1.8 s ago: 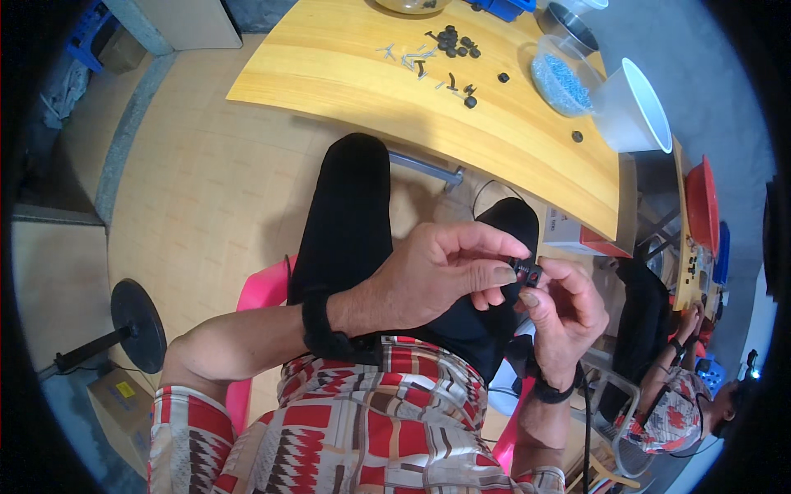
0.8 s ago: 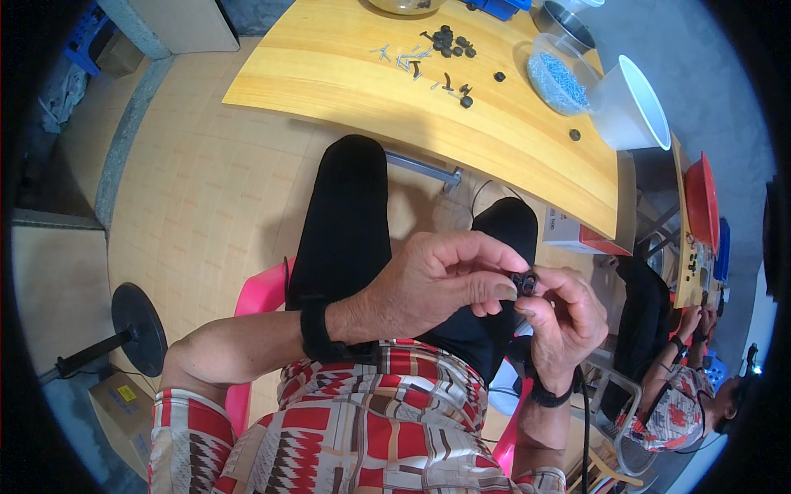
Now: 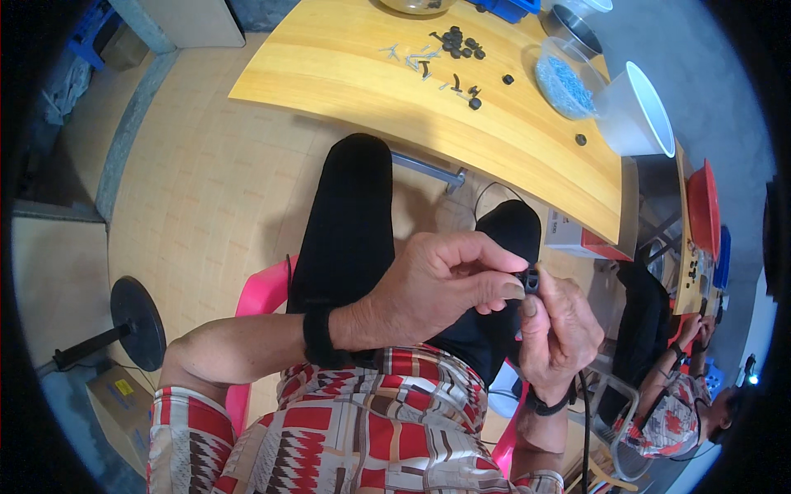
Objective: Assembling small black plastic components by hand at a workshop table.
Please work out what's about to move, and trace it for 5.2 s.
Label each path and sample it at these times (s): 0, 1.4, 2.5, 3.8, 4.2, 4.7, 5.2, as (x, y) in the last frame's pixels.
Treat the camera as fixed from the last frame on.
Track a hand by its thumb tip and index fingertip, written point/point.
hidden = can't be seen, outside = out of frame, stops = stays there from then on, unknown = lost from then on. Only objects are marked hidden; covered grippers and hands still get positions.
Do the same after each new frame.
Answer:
black plastic assembly: (528, 280) (507, 262) (521, 277) (558, 269) (646, 192) hidden hidden
left hand: (509, 290)/(519, 268) (493, 263)/(499, 256) (496, 257)/(505, 265) (496, 249)/(504, 269) (484, 243)/(492, 263) (473, 222)/(483, 243) (451, 179)/(466, 200)
right hand: (522, 298)/(540, 269) (493, 278)/(522, 247) (512, 283)/(530, 266) (531, 283)/(552, 248) (634, 200)/(636, 177) (671, 110)/(680, 111) (525, 78)/(522, 69)

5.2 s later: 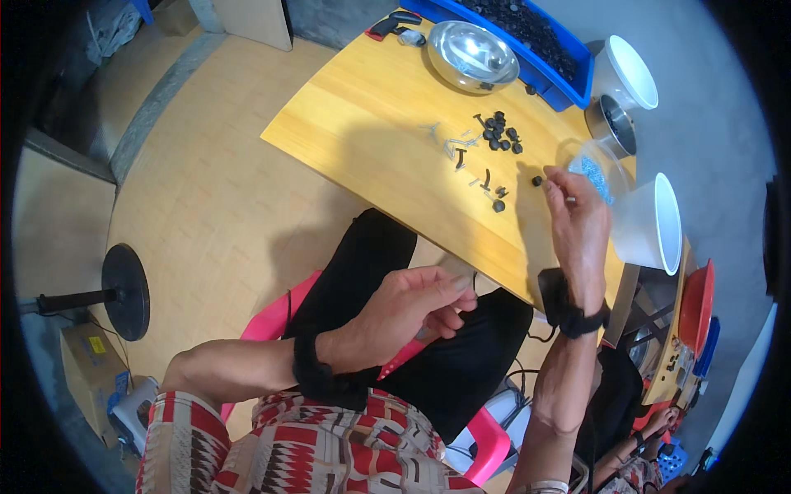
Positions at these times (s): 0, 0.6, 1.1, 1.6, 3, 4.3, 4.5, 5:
black plastic cap: (538, 180) (509, 161) hidden hidden hidden hidden hidden hidden
cluster of black plastic caps: (501, 133) (501, 133) (508, 162) (512, 177) (523, 201) stops
handful of black plastic parts: hidden hidden hidden hidden hidden hidden (561, 47) (539, 154)
left hand: (459, 280)/(467, 299) (464, 279)/(472, 303) (468, 285)/(473, 306) (469, 291)/(474, 312) (494, 262)/(499, 260) (442, 247)/(455, 257) (443, 248)/(455, 257) (463, 284)/(471, 286)
right hand: (556, 186)/(555, 175) (540, 160)/(526, 144) (521, 147)/(515, 138) (522, 164)/(523, 154) (622, 139)/(617, 131) (533, 47)/(531, 52) (551, 34)/(549, 41) (528, 150)/(531, 150)

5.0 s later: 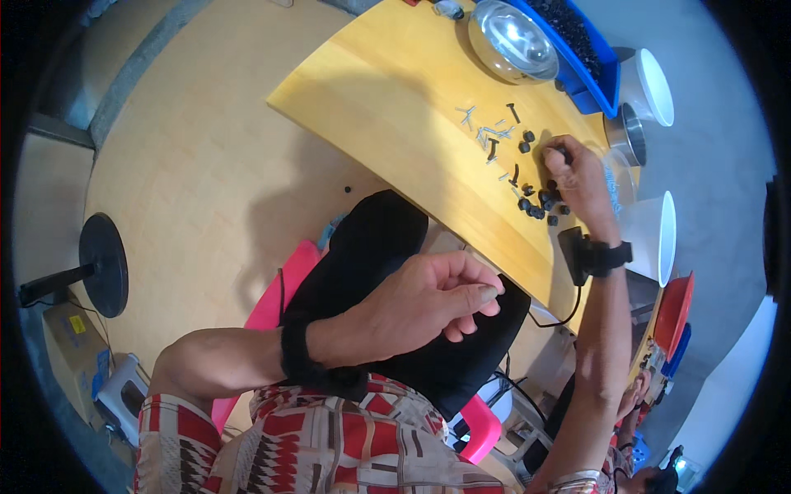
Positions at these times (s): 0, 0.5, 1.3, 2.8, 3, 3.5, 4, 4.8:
handful of black plastic parts: (562, 156) (544, 161) stops
black plastic cap: hidden hidden hidden hidden hidden (543, 203) (489, 251) (488, 243)
left hand: (491, 291)/(494, 291) (484, 276)/(484, 275) (496, 301)/(496, 300) (489, 276)/(488, 277) (489, 276)/(489, 276) (488, 246)/(490, 246) (484, 249)/(488, 243) (487, 249)/(491, 233)
right hand: (552, 150)/(553, 149) (549, 176)/(544, 150) (580, 214)/(580, 203) (570, 213)/(571, 200) (565, 196)/(568, 183) (551, 216)/(555, 198) (494, 267)/(502, 244) (536, 184)/(540, 183)

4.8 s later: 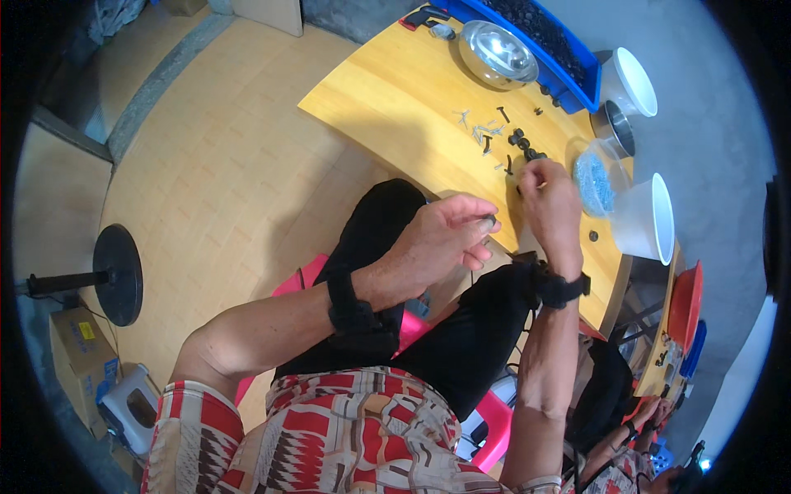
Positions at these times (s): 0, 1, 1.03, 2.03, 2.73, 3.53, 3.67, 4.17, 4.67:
black plastic cap: (489, 221) (525, 293) (526, 294) (524, 287) (514, 267) (530, 291) (528, 294) (531, 307) (531, 317)
small light blue pin: hidden (535, 288) (535, 289) (530, 288) (521, 267) (537, 294) (536, 298) hidden hidden
black plastic socket cap: hidden hidden hidden (566, 202) (556, 203) (558, 309) (552, 314) (549, 323) (547, 332)
left hand: (488, 224)/(492, 214) (517, 299)/(522, 285) (517, 299)/(522, 286) (516, 291)/(526, 277) (502, 268)/(516, 258) (515, 290)/(531, 276) (517, 297)/(532, 282) (525, 315)/(538, 297) (527, 325)/(539, 308)
right hand: (528, 172)/(532, 173) (549, 292)/(546, 277) (547, 293)/(544, 278) (583, 268)/(590, 254) (562, 210)/(559, 195) (549, 309)/(557, 284) (542, 316)/(555, 291) (536, 324)/(554, 303) (532, 330)/(553, 311)

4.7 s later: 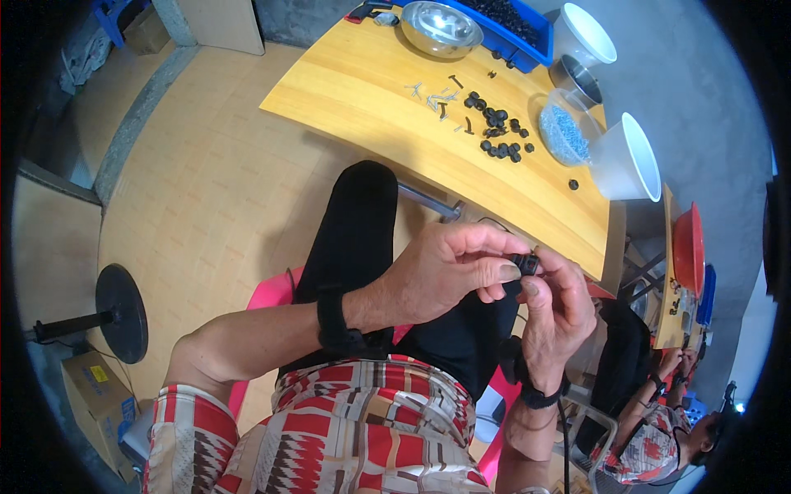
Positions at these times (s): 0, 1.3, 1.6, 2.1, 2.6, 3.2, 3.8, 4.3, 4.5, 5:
black plastic cap: (517, 263) (523, 274) (524, 276) (526, 274) (520, 270) (510, 262) (527, 270) (535, 263) (551, 247) (668, 155)
black plastic socket cap: (529, 264) (533, 273) (534, 274) (539, 273) (531, 270) (518, 263) (537, 267) (546, 262) (560, 245) (670, 150)
left hand: (512, 270)/(523, 253) (507, 283)/(520, 260) (508, 286)/(518, 262) (512, 288)/(520, 262) (508, 282)/(517, 257) (497, 265)/(504, 257) (499, 257)/(512, 266) (501, 260)/(510, 266) (502, 254)/(509, 261) (487, 243)/(495, 254)
right hand: (521, 277)/(539, 254) (526, 288)/(539, 260) (524, 288)/(536, 258) (533, 292)/(541, 258) (522, 286)/(539, 254) (504, 277)/(524, 244) (516, 275)/(537, 255) (527, 271)/(548, 247) (541, 251)/(566, 224) (658, 151)/(671, 150)

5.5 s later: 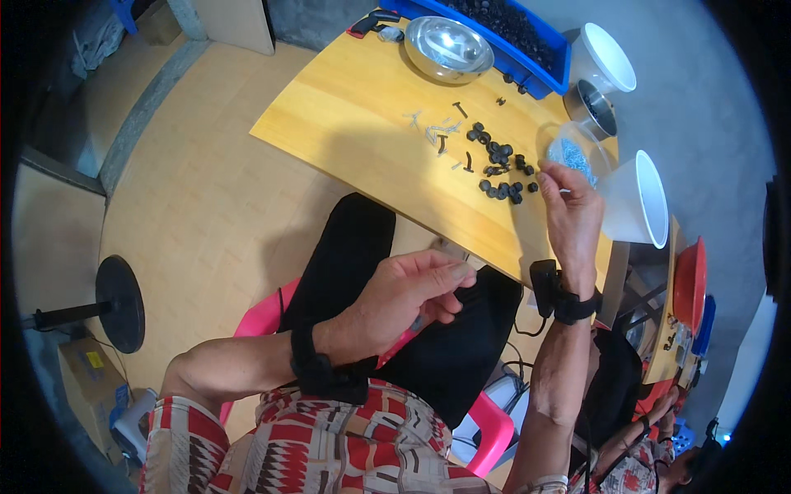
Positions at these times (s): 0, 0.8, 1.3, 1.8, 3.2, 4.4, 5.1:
small light blue pin: (456, 165) (454, 168) hidden hidden (495, 279) (484, 295) (476, 267)
black plastic cap: hidden hidden (516, 199) (517, 198) (478, 276) (482, 287) (471, 264)
left hand: (455, 269)/(466, 275) (437, 224)/(446, 222) (435, 227)/(442, 225) (436, 233)/(444, 232) (470, 285)/(481, 266) (475, 293)/(488, 273) (463, 270)/(472, 260)
right hand: (547, 177)/(547, 167) (472, 169)/(469, 162) (543, 176)/(542, 172) (532, 204)/(533, 191) (515, 276)/(510, 263) (544, 263)/(554, 242) (536, 195)/(537, 182)

